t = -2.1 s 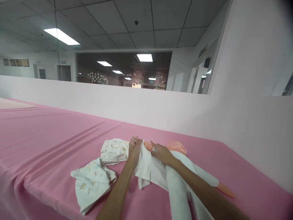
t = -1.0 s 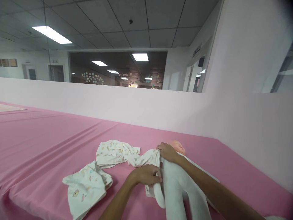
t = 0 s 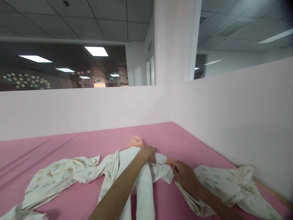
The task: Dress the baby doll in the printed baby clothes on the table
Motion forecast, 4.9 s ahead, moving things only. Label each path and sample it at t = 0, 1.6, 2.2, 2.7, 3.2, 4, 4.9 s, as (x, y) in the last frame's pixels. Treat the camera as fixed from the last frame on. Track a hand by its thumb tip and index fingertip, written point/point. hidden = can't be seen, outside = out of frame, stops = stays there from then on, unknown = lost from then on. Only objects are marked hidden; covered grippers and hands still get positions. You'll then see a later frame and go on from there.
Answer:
baby doll with white cloth body: (138, 173) (131, 167) (131, 168) (133, 181) stops
white printed baby shirt: (112, 169) (162, 168) (158, 168) (154, 166) (143, 167) (127, 175) (129, 172)
left hand: (156, 164)/(157, 154) (164, 157)/(160, 154) (159, 159)/(157, 159) (125, 168)/(123, 166) (115, 175)/(116, 179) (125, 155)/(126, 156) (129, 154)/(130, 157)
right hand: (175, 168)/(176, 173) (170, 147)/(171, 150) (162, 154)/(159, 152) (168, 175)/(172, 178) (144, 183)/(143, 189) (137, 145)/(136, 149) (134, 150)/(132, 155)

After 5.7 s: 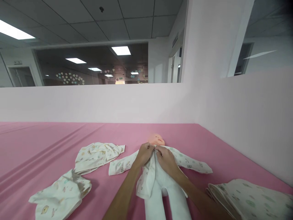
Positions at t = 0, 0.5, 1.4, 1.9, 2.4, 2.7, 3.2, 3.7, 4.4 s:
white printed baby shirt: (152, 165) (153, 165) (155, 161) (156, 161) (157, 159) (158, 159) (158, 159) (158, 161) (158, 162)
left hand: (153, 146)/(154, 151) (154, 146)/(155, 150) (148, 157)/(149, 157) (151, 154)/(152, 158) (156, 155)/(157, 158) (157, 156)/(158, 159) (155, 159)/(158, 160) (157, 158)/(158, 162) (157, 154)/(158, 158)
right hand: (160, 152)/(153, 150) (159, 152)/(154, 149) (168, 157)/(169, 161) (166, 156)/(166, 159) (162, 153)/(160, 154) (162, 155)/(160, 155) (162, 156)/(160, 158) (163, 159)/(158, 160) (163, 161)/(158, 152)

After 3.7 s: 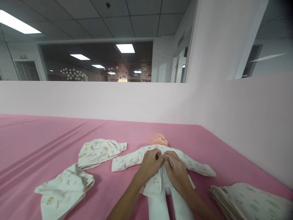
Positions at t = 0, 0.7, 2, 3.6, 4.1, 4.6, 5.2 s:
left hand: (160, 157)/(161, 161) (161, 153)/(161, 157) (162, 172)/(166, 176) (167, 169)/(167, 172) (164, 172)/(164, 170) (164, 171)/(163, 170) (163, 172)/(164, 164)
right hand: (167, 158)/(161, 159) (167, 160)/(162, 151) (179, 174)/(174, 174) (171, 183)/(162, 173) (171, 183)/(166, 169) (171, 183)/(165, 172) (171, 183)/(164, 171)

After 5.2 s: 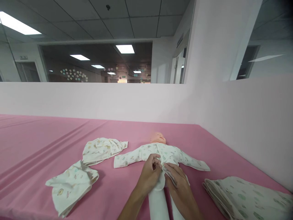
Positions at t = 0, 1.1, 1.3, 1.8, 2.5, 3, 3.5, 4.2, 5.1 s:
white printed baby shirt: (161, 154) (164, 157) (163, 154) (160, 146) (163, 146) stops
white baby pants with green print: (245, 198) (245, 198) (245, 198) (245, 198) (245, 198) (245, 198) (245, 198) (245, 198) (226, 206)
left hand: (161, 165)/(161, 159) (147, 175)/(148, 180) (145, 162)/(146, 165) (141, 149)/(143, 148) (141, 172)/(146, 157) (141, 160)/(144, 160) (145, 155)/(143, 160) (179, 176)/(176, 182) (210, 171)/(216, 167)
right hand: (168, 175)/(162, 165) (183, 176)/(183, 183) (178, 162)/(178, 169) (174, 150)/(173, 150) (179, 170)/(177, 170) (178, 160)/(175, 161) (232, 195)/(236, 193) outside (233, 187)/(212, 163)

